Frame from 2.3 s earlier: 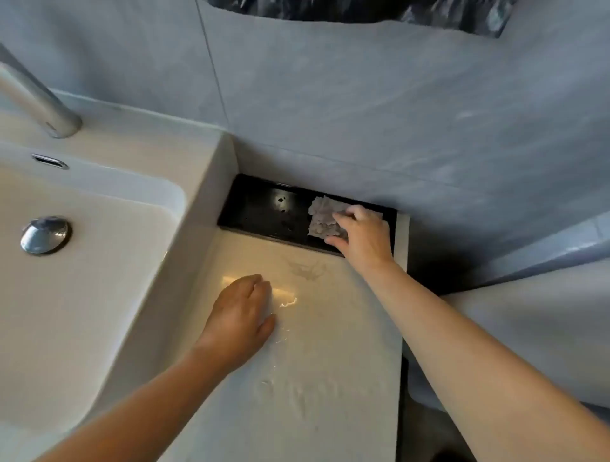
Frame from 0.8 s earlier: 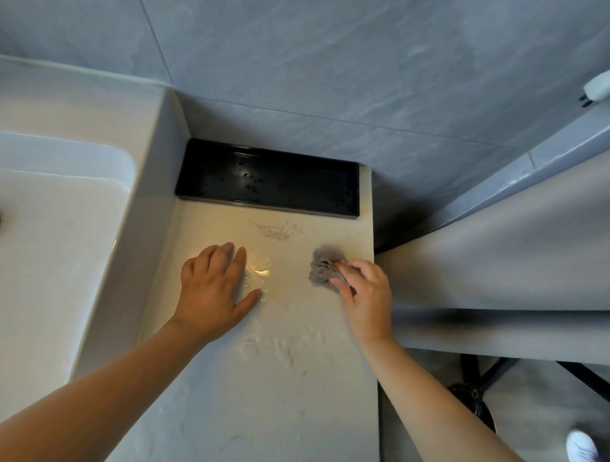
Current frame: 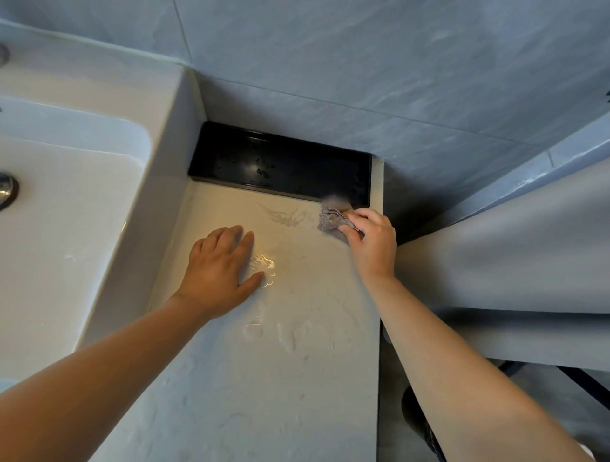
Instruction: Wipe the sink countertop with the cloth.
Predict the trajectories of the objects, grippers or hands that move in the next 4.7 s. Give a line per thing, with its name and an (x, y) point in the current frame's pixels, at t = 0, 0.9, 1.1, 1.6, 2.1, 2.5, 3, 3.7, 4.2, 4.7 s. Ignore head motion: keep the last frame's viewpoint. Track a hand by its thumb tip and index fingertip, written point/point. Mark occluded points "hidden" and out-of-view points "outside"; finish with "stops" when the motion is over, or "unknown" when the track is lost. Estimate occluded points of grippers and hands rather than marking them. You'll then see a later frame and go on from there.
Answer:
gray cloth: (335, 215) (304, 206) (295, 206) (266, 256) (262, 208) (256, 203) (229, 265) (210, 196) (184, 247) (184, 224)
left hand: (263, 269)/(249, 233) (221, 316)/(203, 279) (221, 318)/(203, 277) (208, 327)/(191, 286) (205, 348)/(186, 312) (208, 351)/(186, 313) (199, 357)/(180, 308) (180, 380)/(167, 342) (180, 378)/(167, 344) (157, 390)/(146, 357)
right hand: (342, 226)/(345, 213) (309, 219)/(317, 207) (302, 217)/(306, 206) (277, 267)/(278, 252) (269, 221)/(274, 210) (261, 210)/(266, 198) (240, 274)/(239, 260) (217, 203)/(222, 191) (197, 254)/(194, 241) (200, 233)/(205, 228)

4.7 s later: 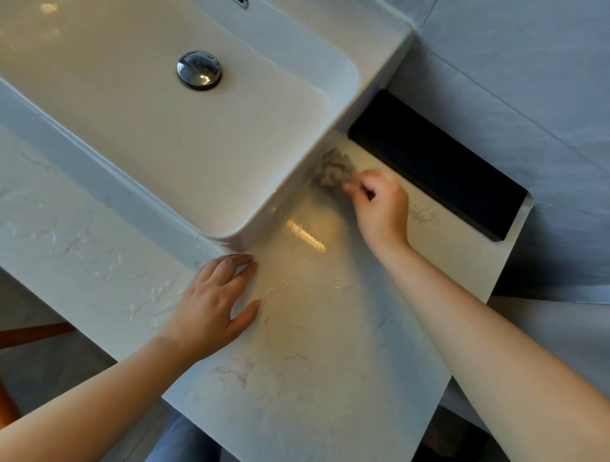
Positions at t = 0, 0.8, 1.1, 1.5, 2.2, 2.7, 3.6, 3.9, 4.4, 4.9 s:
gray cloth: (335, 171) (303, 201) (272, 240) (341, 205) (308, 263) (360, 247) (339, 305) (355, 316) (414, 274) (370, 333)
left hand: (259, 299)/(252, 268) (255, 300)/(254, 269) (233, 319)/(231, 283) (235, 327)/(232, 287) (238, 330)/(231, 285) (247, 336)/(241, 286) (262, 375)/(262, 321) (263, 378)/(262, 320) (272, 378)/(266, 319) (283, 419)/(271, 354)
right hand: (347, 186)/(349, 184) (307, 217)/(307, 206) (282, 255)/(281, 247) (350, 218)/(351, 210) (320, 280)/(319, 268) (367, 267)/(370, 254) (348, 323)/(350, 308) (364, 337)/(368, 323) (420, 287)/(429, 276) (381, 352)/(384, 336)

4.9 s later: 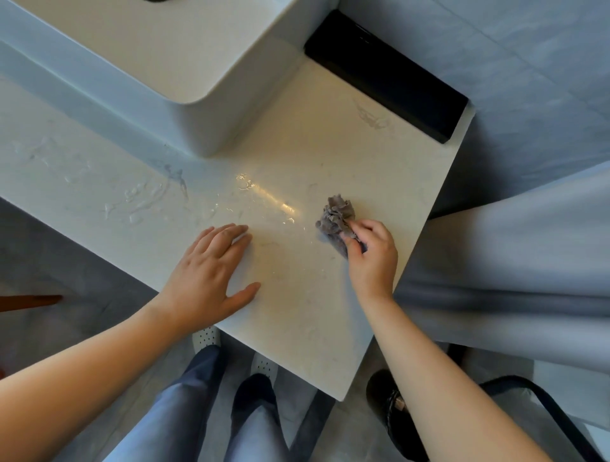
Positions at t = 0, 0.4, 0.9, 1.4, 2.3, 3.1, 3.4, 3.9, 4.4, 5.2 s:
gray cloth: (335, 220) (341, 229) (394, 200) (356, 260) (370, 232) (341, 275) (341, 213) (285, 284) (331, 196) (240, 271)
left hand: (260, 283)/(246, 239) (264, 316)/(246, 270) (267, 318)/(248, 270) (267, 319)/(247, 270) (268, 319)/(246, 270) (231, 326)/(208, 278) (223, 327)/(204, 280) (221, 328)/(205, 281) (215, 328)/(205, 282) (165, 289)/(153, 251)
right hand: (346, 234)/(348, 222) (352, 245)/(354, 234) (399, 210)/(406, 201) (366, 276)/(370, 262) (378, 245)/(383, 234) (353, 289)/(353, 276) (352, 217)/(356, 210) (298, 298)/(299, 278) (340, 201)/(346, 195) (254, 287)/(253, 267)

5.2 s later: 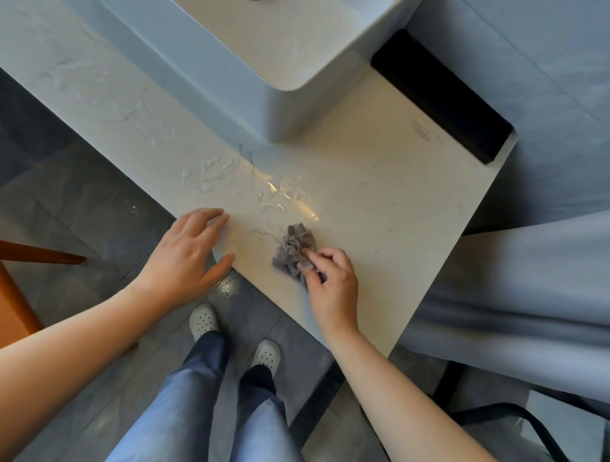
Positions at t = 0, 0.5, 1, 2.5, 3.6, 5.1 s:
gray cloth: (295, 251) (356, 178) (299, 209) (295, 161) (237, 218) (331, 354)
left hand: (235, 253)/(223, 219) (231, 261)/(219, 222) (232, 261)/(220, 222) (195, 233)/(186, 200) (188, 247)/(185, 216) (271, 353)/(268, 292)
right hand: (306, 267)/(306, 248) (364, 182)/(369, 178) (308, 224)/(312, 210) (304, 167)/(306, 170) (246, 231)/(248, 226) (340, 371)/(340, 359)

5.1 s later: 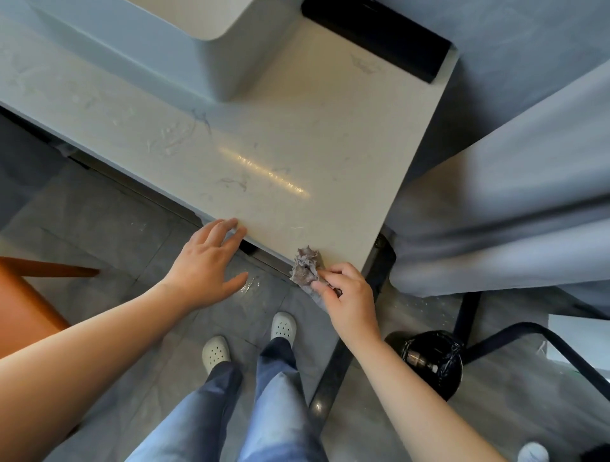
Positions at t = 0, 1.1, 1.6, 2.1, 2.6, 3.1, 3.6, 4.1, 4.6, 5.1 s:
gray cloth: (307, 270) (255, 248) (324, 178) (242, 210) (288, 168) (256, 161) (207, 203) (238, 144) (159, 193) (215, 115)
left hand: (249, 273)/(242, 230) (195, 244)/(186, 204) (203, 239)/(188, 199) (191, 234)/(188, 201) (171, 213)/(152, 174) (172, 219)/(153, 174) (157, 212)/(151, 171) (156, 207)/(152, 173) (117, 190)/(100, 148) (121, 177)/(106, 149)
right hand: (316, 281)/(316, 273) (263, 260)/(264, 253) (325, 184)/(330, 190) (247, 224)/(250, 217) (290, 172)/(295, 181) (257, 170)/(263, 171) (216, 212)/(217, 216) (238, 150)/(246, 152) (168, 206)/(165, 209) (218, 122)/(225, 128)

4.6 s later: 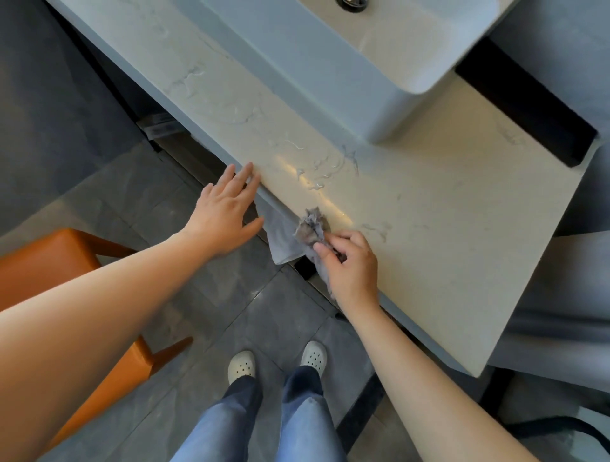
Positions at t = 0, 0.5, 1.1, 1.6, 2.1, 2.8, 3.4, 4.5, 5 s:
gray cloth: (312, 231) (381, 163) (346, 149) (282, 198) (359, 129) (337, 126) (279, 182) (274, 146) (287, 118)
left hand: (264, 216)/(257, 170) (275, 206)/(259, 171) (277, 205)/(260, 175) (243, 169)/(231, 141) (245, 170)/(228, 134) (243, 172)/(228, 134) (219, 160)/(209, 127) (223, 138)/(193, 95) (218, 136)/(194, 92)
right hand: (316, 246)/(315, 250) (384, 172)/(386, 179) (353, 161)/(355, 155) (295, 211)/(293, 197) (364, 141)/(367, 140) (341, 138)/(345, 133) (290, 195)/(290, 182) (282, 162)/(284, 147) (295, 127)/(298, 123)

